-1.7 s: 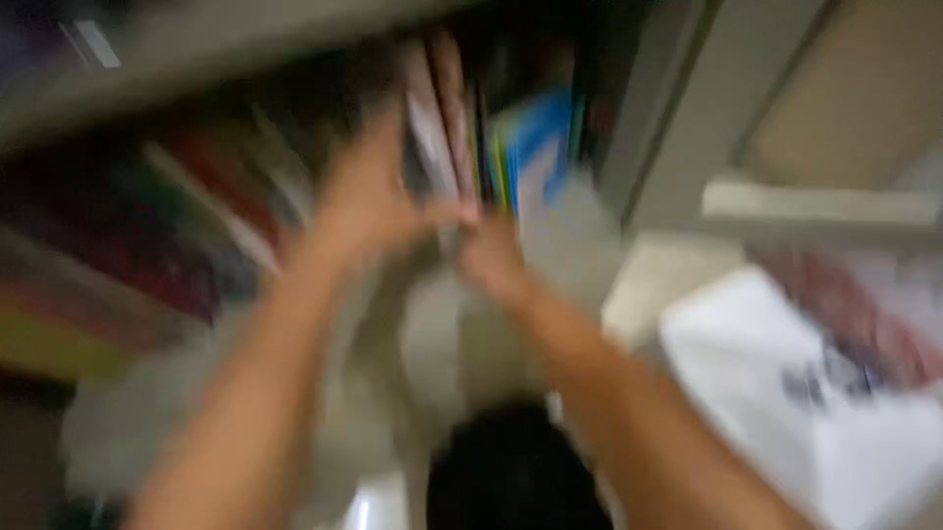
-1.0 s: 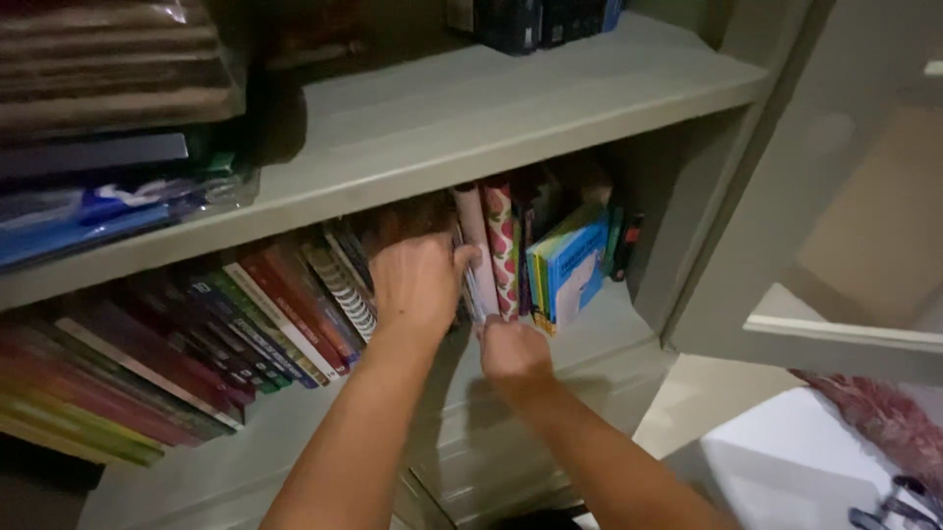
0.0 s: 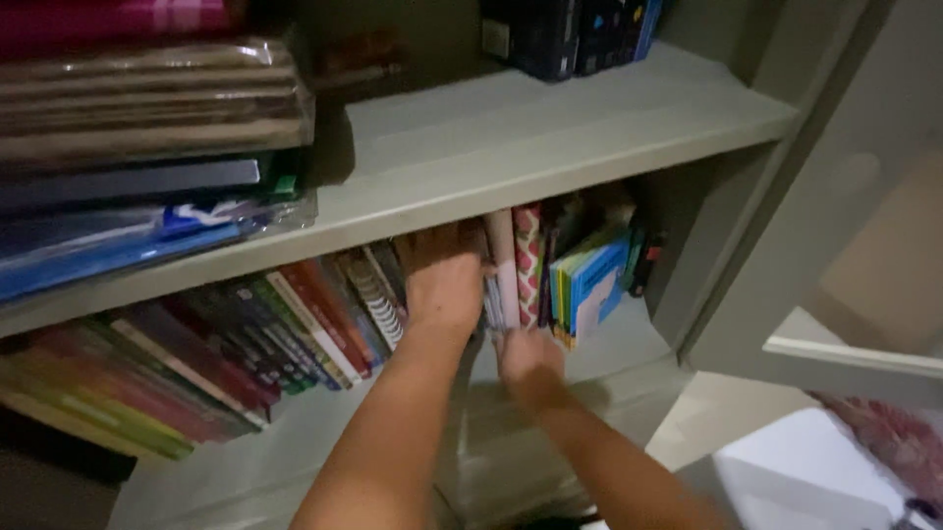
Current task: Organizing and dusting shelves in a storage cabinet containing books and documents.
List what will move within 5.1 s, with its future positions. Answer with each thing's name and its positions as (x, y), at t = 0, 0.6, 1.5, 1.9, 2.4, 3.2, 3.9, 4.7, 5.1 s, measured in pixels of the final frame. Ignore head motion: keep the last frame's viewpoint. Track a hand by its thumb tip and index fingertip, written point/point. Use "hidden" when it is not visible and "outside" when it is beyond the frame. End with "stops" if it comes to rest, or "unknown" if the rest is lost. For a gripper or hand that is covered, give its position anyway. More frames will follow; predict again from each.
certificate with blue and yellow triangles in a blue holder: hidden hidden outside outside hidden (545, 156) (504, 200) (450, 163) outside
certificate with a cartoon medal in a blue holder: hidden hidden hidden hidden hidden (646, 423) (544, 347) (425, 368) (516, 227)
left hand: (490, 270)/(472, 265) (474, 307)/(465, 223) outside outside outside (324, 175)/(373, 178) (336, 253)/(383, 233) (288, 284)/(332, 225) (399, 319)/(370, 250)
right hand: (494, 341)/(510, 353) (474, 364)/(489, 356) outside outside unknown

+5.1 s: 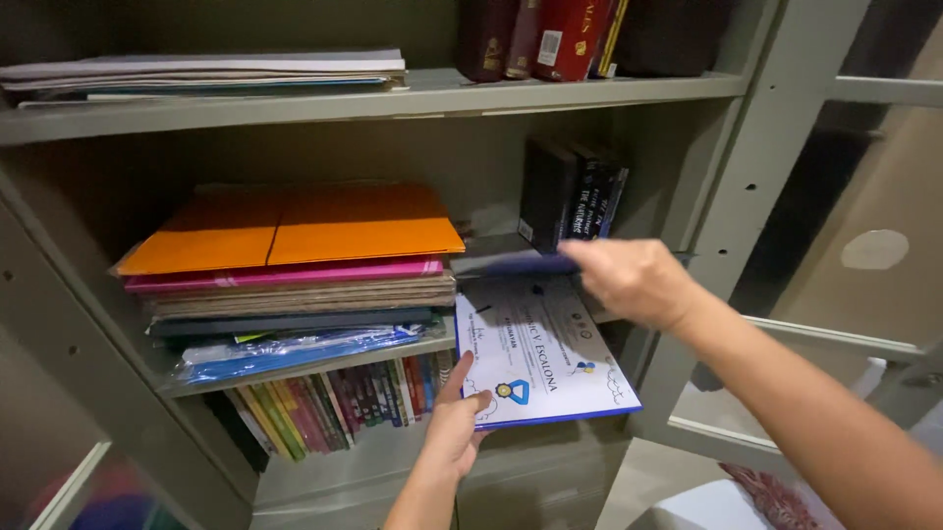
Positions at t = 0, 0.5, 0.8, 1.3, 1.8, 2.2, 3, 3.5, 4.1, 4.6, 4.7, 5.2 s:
certificate with blue and yellow triangles in a blue holder: (538, 265) (537, 334) (528, 336) (607, 372) (612, 409) (617, 448) (594, 418) (596, 393) (582, 391) (568, 356) (569, 342) (581, 311)
certificate with a cartoon medal in a blue holder: (541, 353) (519, 415) (517, 419) (495, 402) (531, 407) (543, 380) (506, 354) (496, 388) (507, 417) (517, 396) (525, 390) (567, 351)
left hand: (487, 389)/(471, 353) (469, 370)/(482, 356) (484, 386)/(464, 352) (462, 415)/(469, 410) (472, 423)/(481, 408) (517, 451)/(529, 426) (532, 461)/(515, 428) (510, 422)/(521, 412) (523, 416)/(524, 401) (540, 403)/(532, 380) (550, 399)/(538, 373) (586, 349)/(569, 336)
right hand: (583, 284)/(560, 258) (559, 422)/(531, 392) (569, 396)/(571, 365) (685, 391)/(682, 377) unknown

